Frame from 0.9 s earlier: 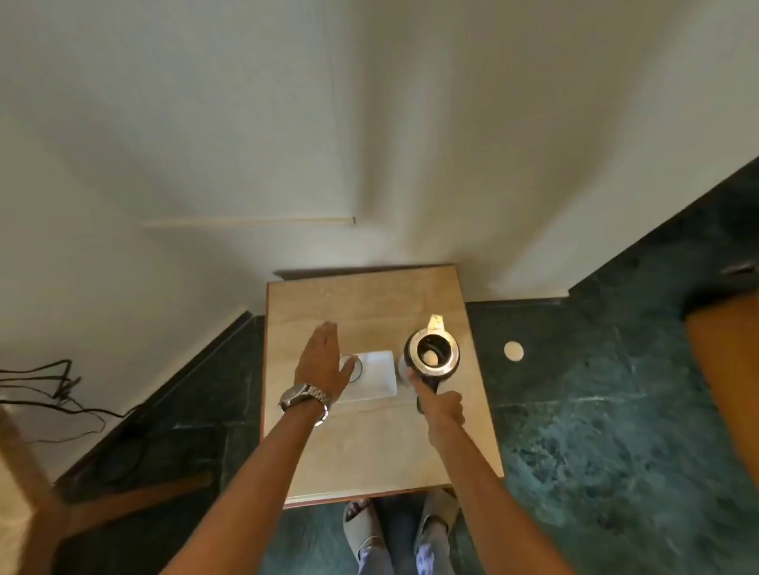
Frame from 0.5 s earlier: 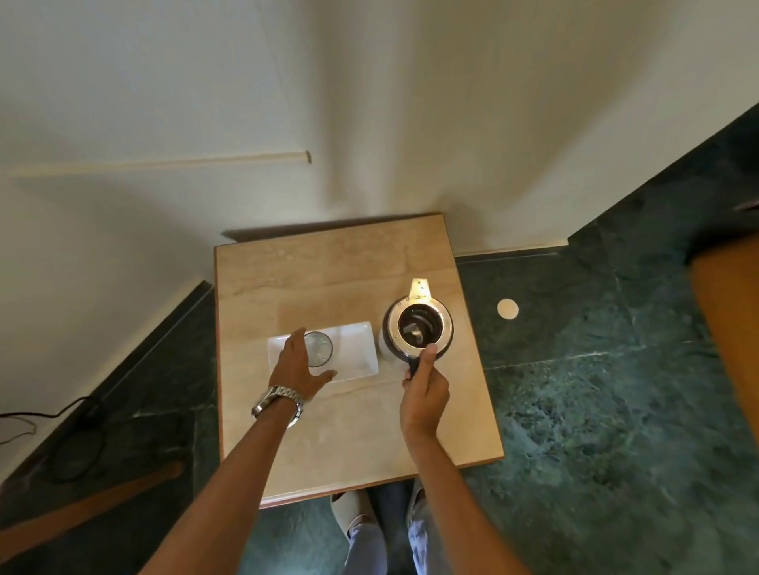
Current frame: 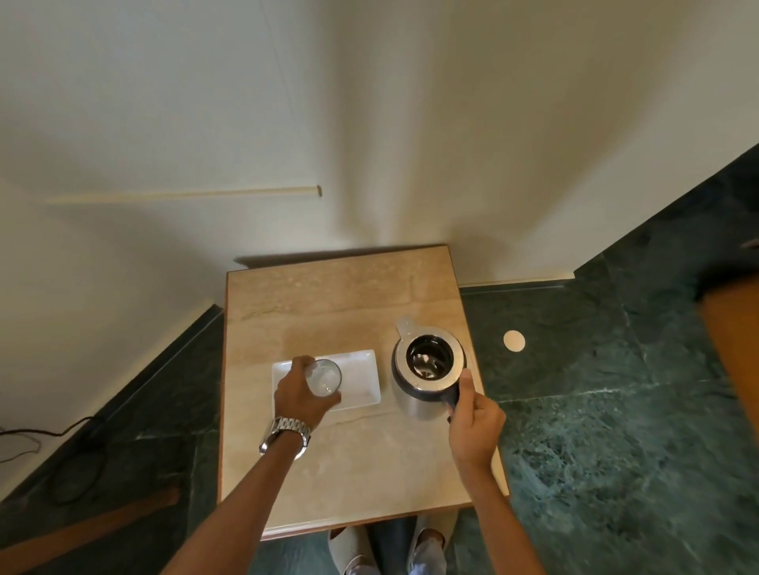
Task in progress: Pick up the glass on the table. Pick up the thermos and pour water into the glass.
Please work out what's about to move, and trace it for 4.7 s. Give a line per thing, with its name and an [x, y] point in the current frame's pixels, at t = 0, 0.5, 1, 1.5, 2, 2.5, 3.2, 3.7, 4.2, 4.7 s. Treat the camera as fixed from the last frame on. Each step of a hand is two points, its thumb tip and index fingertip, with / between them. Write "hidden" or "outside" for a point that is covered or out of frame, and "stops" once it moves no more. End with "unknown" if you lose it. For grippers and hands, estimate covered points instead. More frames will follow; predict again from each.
clear drinking glass: [323, 378] [284, 447] [229, 567] outside outside outside outside outside outside outside
steel thermos with black handle: [427, 371] [442, 501] outside outside outside outside outside outside outside outside
left hand: [343, 401]/[317, 365] [321, 491]/[286, 399] outside/[238, 481] outside/[237, 510] outside/[250, 536] outside/[253, 537] outside/[252, 540] outside/[251, 551] outside/[253, 559] outside/[259, 563]
right hand: [465, 374]/[449, 416] [484, 466]/[546, 540] outside outside outside [355, 570]/[437, 543] [321, 572]/[397, 516] outside/[385, 526] outside/[380, 544] outside/[393, 549]

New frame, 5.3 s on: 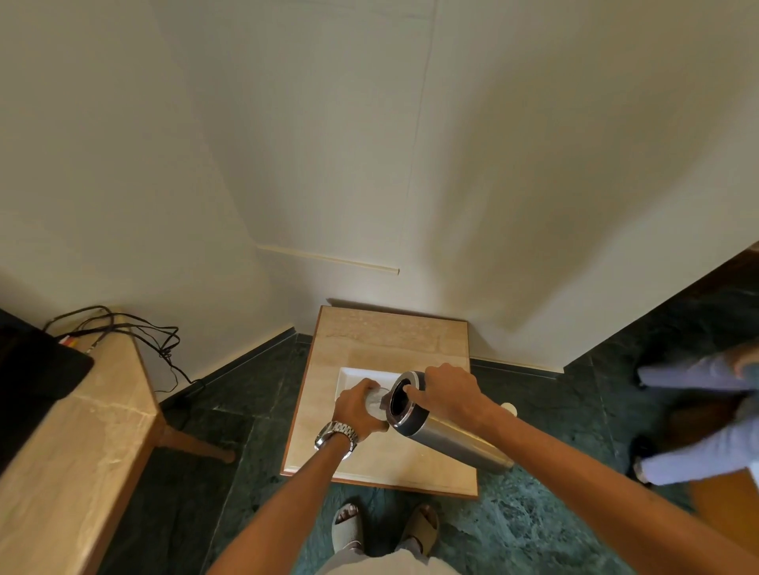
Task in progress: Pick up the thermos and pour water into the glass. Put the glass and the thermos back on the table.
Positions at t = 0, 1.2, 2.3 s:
clear drinking glass: [377, 403] [372, 369] [370, 375]
steel thermos with black handle: [446, 424] [441, 386] [434, 375]
left hand: [397, 424]/[379, 387] [389, 383]/[368, 359] [381, 387]/[367, 369]
right hand: [405, 381]/[421, 383] [454, 370]/[456, 406] [440, 388]/[427, 401]

